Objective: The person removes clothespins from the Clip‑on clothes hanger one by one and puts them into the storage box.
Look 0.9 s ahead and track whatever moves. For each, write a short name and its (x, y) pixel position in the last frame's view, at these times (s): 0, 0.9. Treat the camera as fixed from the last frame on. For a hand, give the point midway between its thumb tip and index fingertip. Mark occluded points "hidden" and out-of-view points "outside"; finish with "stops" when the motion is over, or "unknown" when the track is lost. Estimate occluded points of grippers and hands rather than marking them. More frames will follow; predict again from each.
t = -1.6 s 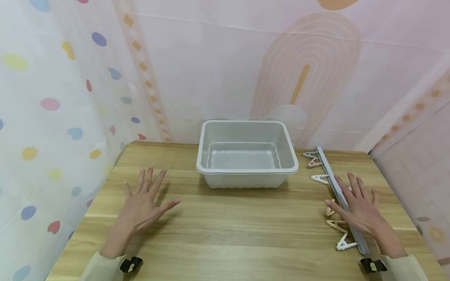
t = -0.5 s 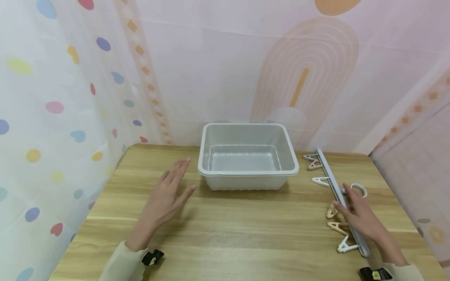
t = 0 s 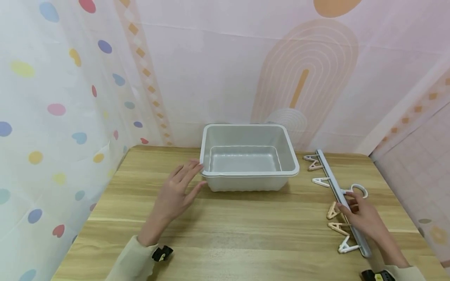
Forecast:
left hand: (195, 174) (204, 177)

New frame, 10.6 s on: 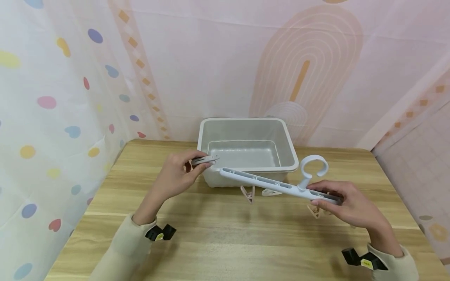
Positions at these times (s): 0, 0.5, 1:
gray clothespin: (204, 160) (210, 148) (214, 140)
left hand: (200, 163) (206, 152) (209, 145)

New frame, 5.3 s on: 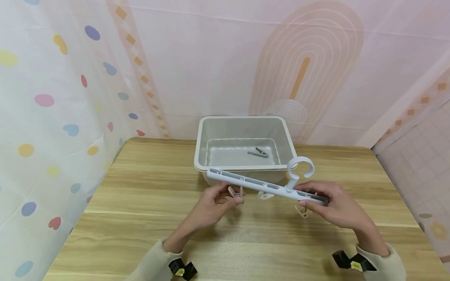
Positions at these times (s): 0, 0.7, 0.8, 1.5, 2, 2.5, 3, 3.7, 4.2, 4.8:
pink clothespin: (236, 194) (233, 194) (232, 194) (229, 192) (228, 193) (229, 190) (228, 191) (227, 190) (219, 190) (226, 187)
left hand: (232, 193) (230, 197) (229, 196) (226, 195) (225, 198) (226, 194) (225, 194) (224, 192) (209, 186) (223, 189)
right hand: (286, 197) (286, 198) (286, 198) (287, 199) (286, 201) (285, 203) (284, 203) stops

